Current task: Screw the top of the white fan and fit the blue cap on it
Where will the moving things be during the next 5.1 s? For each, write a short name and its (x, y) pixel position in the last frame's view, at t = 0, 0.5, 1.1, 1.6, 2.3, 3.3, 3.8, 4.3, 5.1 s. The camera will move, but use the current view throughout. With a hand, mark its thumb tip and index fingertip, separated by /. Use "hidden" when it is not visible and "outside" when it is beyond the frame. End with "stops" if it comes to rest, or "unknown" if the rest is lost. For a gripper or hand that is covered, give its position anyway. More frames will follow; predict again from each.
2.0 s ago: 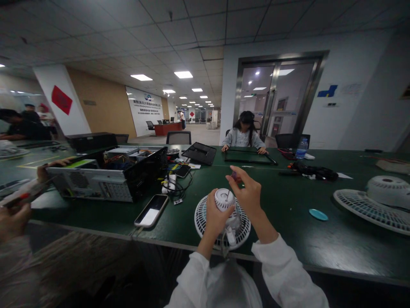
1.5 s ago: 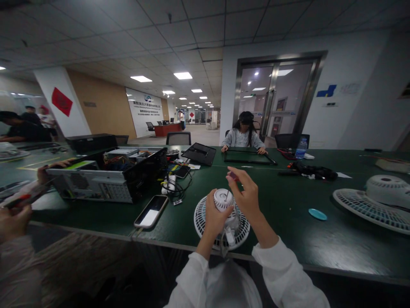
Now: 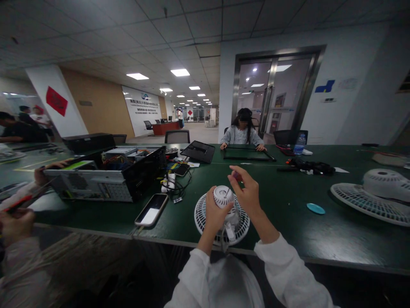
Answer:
small purple-handled screwdriver: (231, 181) (228, 179) (229, 180) (228, 179) (230, 179) (234, 182) (237, 185) (256, 181) (262, 204)
right hand: (231, 177)/(229, 167) (226, 176)/(224, 163) (231, 176)/(229, 160) (229, 175)/(229, 163) (231, 173)/(229, 164) (233, 175)/(230, 165) (236, 178)/(240, 168) (257, 178)/(264, 172) (306, 205)/(300, 198)

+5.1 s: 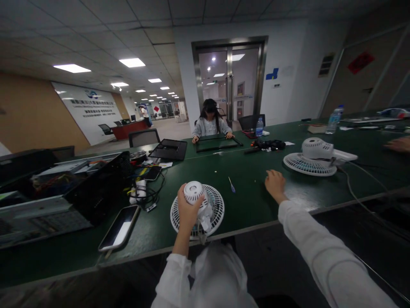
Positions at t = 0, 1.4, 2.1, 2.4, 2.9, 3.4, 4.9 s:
right hand: (266, 179)/(262, 174) (195, 186)/(192, 186) (189, 188)/(190, 185) stops

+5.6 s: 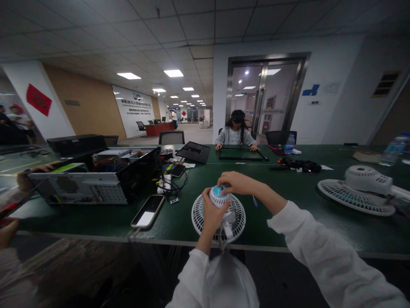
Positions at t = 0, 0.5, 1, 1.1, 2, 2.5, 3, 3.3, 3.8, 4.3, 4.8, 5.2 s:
right hand: (222, 194)/(219, 189) (216, 186)/(221, 187) (222, 192)/(216, 191) (221, 193)/(217, 192) (223, 187)/(216, 188) (220, 191)/(220, 189) (221, 192)/(218, 189) (220, 194)/(218, 190) (217, 188)/(218, 188) (222, 195)/(218, 192) (219, 187)/(219, 186) (220, 194)/(219, 190)

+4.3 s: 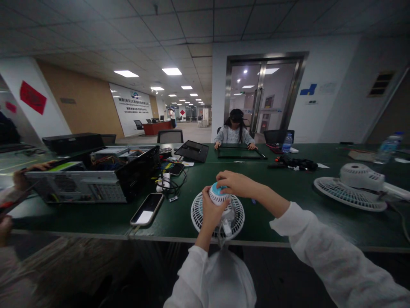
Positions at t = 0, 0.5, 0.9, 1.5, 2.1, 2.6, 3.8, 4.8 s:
right hand: (221, 193)/(217, 189) (218, 184)/(217, 184) (218, 192)/(218, 187) (243, 164)/(223, 174) (251, 174)/(259, 191) (255, 169)/(259, 187) (222, 191)/(217, 187) (215, 185)/(222, 187)

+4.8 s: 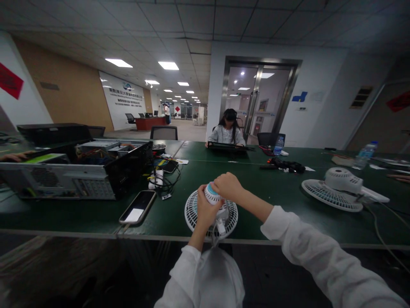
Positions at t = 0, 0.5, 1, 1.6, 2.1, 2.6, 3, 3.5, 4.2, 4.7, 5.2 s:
round blue cap: (213, 189) (215, 188) (214, 188) (215, 188) (215, 190) (216, 190) (222, 181) (227, 175) (226, 179) stops
left hand: (221, 199)/(208, 187) (221, 199)/(208, 186) (222, 200)/(208, 187) (221, 200)/(207, 187) (221, 200)/(208, 187) (223, 198)/(208, 186) (229, 187)/(216, 175) (231, 185)/(222, 172) stops
right hand: (211, 184)/(217, 186) (218, 190)/(213, 187) (220, 186)/(213, 183) (216, 186)/(214, 185) (216, 188)/(217, 187) (222, 190)/(215, 186) (221, 174)/(224, 178) (232, 174)/(225, 174) (225, 172)/(224, 174) (228, 177)/(225, 176) (227, 173)/(226, 174)

